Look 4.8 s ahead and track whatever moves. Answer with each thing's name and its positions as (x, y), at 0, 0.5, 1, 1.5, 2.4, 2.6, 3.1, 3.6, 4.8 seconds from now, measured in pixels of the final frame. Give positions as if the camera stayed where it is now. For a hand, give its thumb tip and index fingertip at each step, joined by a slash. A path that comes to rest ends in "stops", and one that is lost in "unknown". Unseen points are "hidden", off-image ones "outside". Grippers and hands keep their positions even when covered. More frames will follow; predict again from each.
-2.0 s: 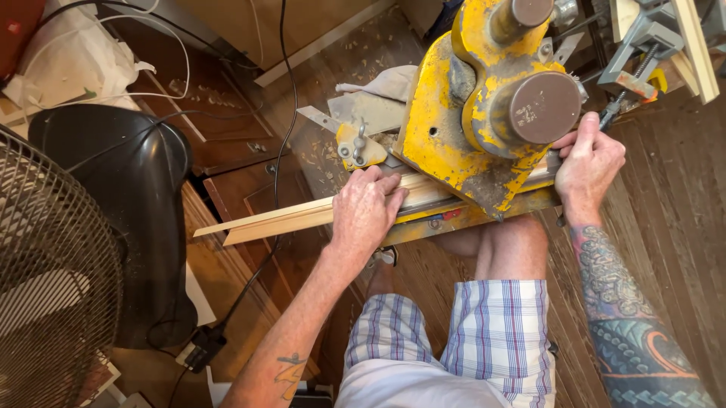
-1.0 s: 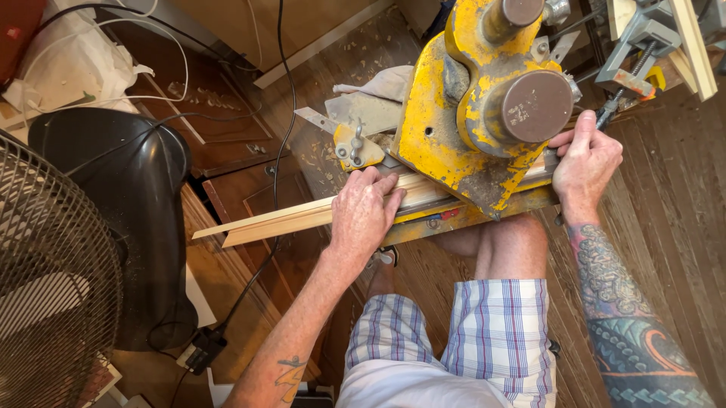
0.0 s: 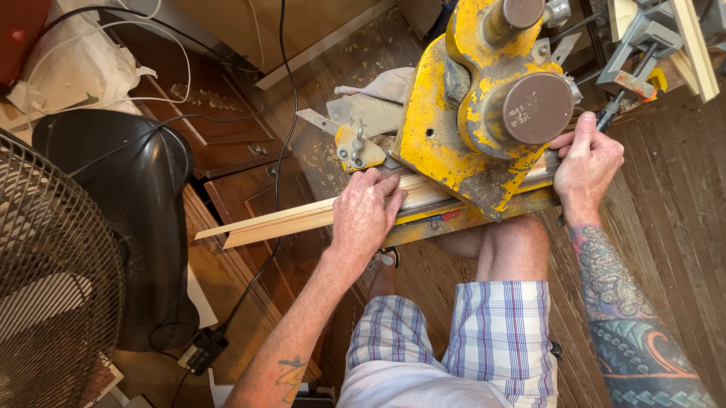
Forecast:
right hand: (590, 113)/(552, 142) (590, 114)/(552, 143) (589, 116)/(554, 145) (588, 116)/(551, 141) (589, 113)/(551, 142) (588, 114)/(551, 142) (588, 114)/(552, 143) (583, 114)/(563, 154) (589, 117)/(548, 143)

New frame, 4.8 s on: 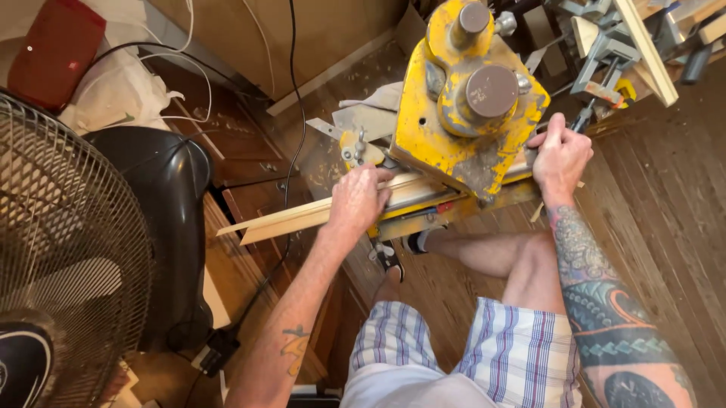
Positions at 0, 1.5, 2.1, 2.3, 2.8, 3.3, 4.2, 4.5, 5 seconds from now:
thin mitred wooden strip: (320, 205) (402, 365) (369, 373) (407, 378) outside (551, 331) (684, 328) hidden hidden
thin mitred wooden strip: (642, 41) (642, 41) (642, 41) (642, 41) (642, 41) (662, 17) outside hidden hidden
small wooden block: hidden (512, 207) (466, 208) stops
left hand: (391, 188)/(391, 176) (437, 354)/(436, 342) (442, 339)/(442, 322) (457, 361)/(457, 342) (507, 388)/(514, 386) (579, 306)/(569, 273) outside unknown
right hand: (559, 117)/(528, 143) (529, 207)/(530, 194) (510, 270)/(495, 254) (486, 349)/(487, 325) (554, 347)/(553, 336) (638, 50)/(658, 27) outside unknown

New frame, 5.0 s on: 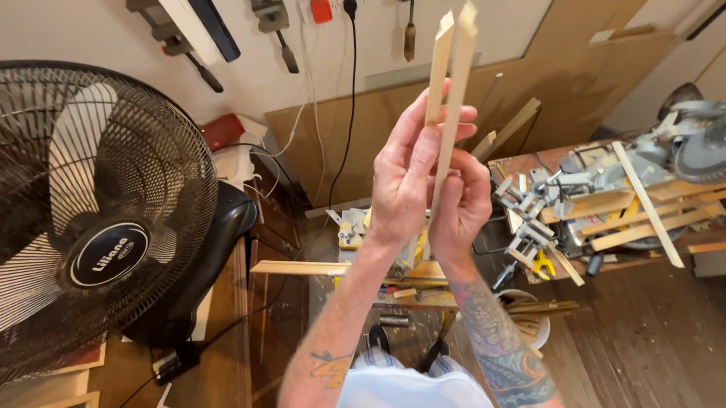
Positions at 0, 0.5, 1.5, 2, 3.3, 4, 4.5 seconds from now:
thin mitred wooden strip: (427, 153) (422, 164) (404, 164) (399, 162) (361, 230) (340, 314) (290, 283)
thin mitred wooden strip: (447, 142) (432, 156) (411, 162) (406, 160) (685, 205) (526, 211) (521, 223)
left hand: (433, 130)/(445, 90) (425, 151)/(435, 118) (412, 140)/(399, 116) (405, 143)/(395, 111) (362, 242)/(368, 234) (353, 311)/(367, 287) (318, 284)/(336, 265)
right hand: (455, 171)/(449, 156) (410, 179)/(423, 162) (403, 193)/(411, 171) (392, 190)/(403, 166) (700, 191)/(707, 172) (525, 219)/(529, 209) (492, 231)/(487, 228)

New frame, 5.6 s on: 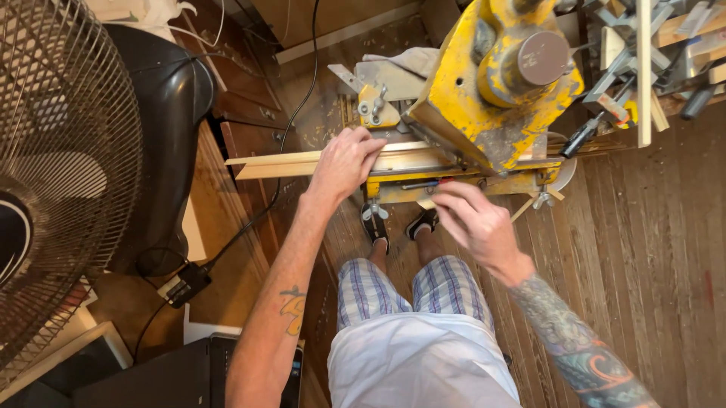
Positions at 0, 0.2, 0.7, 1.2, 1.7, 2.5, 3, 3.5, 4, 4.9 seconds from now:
thin mitred wooden strip: (331, 155) (327, 154) (316, 152) (321, 154) (321, 154) (304, 145) (305, 151) (306, 154) (314, 156) (329, 154)
small wooden block: (430, 203) (387, 162) (386, 154) (396, 148) (388, 154) (380, 160) (375, 159) hidden hidden hidden
left hand: (377, 154)/(383, 151) (375, 153)/(384, 152) (378, 146)/(387, 139) (389, 150)/(394, 141) (382, 151)/(387, 148) (361, 167)/(371, 157) (360, 165)/(369, 160) (361, 160)/(373, 149) (366, 153)/(374, 152) (406, 147)/(396, 148)
right hand: (438, 206)/(431, 198) (401, 169)/(389, 161) (400, 151)/(391, 148) (550, 177)/(536, 167) (402, 163)/(390, 148) (386, 150)/(381, 147) (384, 155)/(380, 157) (382, 153)/(375, 145) (391, 153)/(380, 145) (586, 123)/(567, 128)

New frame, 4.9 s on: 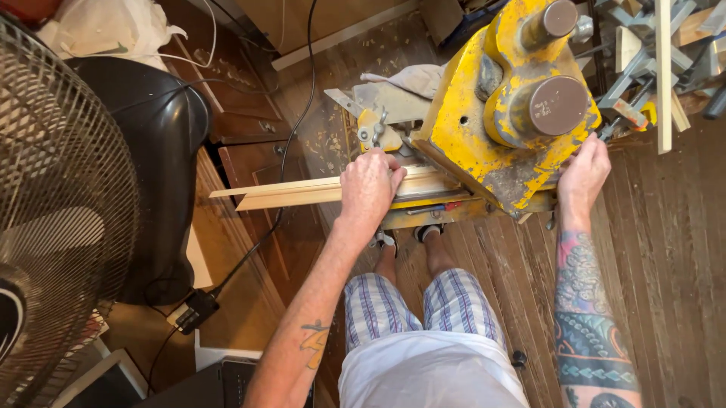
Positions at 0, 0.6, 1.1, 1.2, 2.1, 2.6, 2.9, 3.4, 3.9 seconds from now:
left hand: (405, 171)/(394, 171) (400, 171)/(414, 166) stops
right hand: (595, 136)/(574, 139) (583, 144)/(584, 168) (587, 145)/(574, 167) (585, 140)/(569, 163) (582, 139)/(561, 156) (581, 139)/(561, 153) (580, 139)/(559, 143) stops

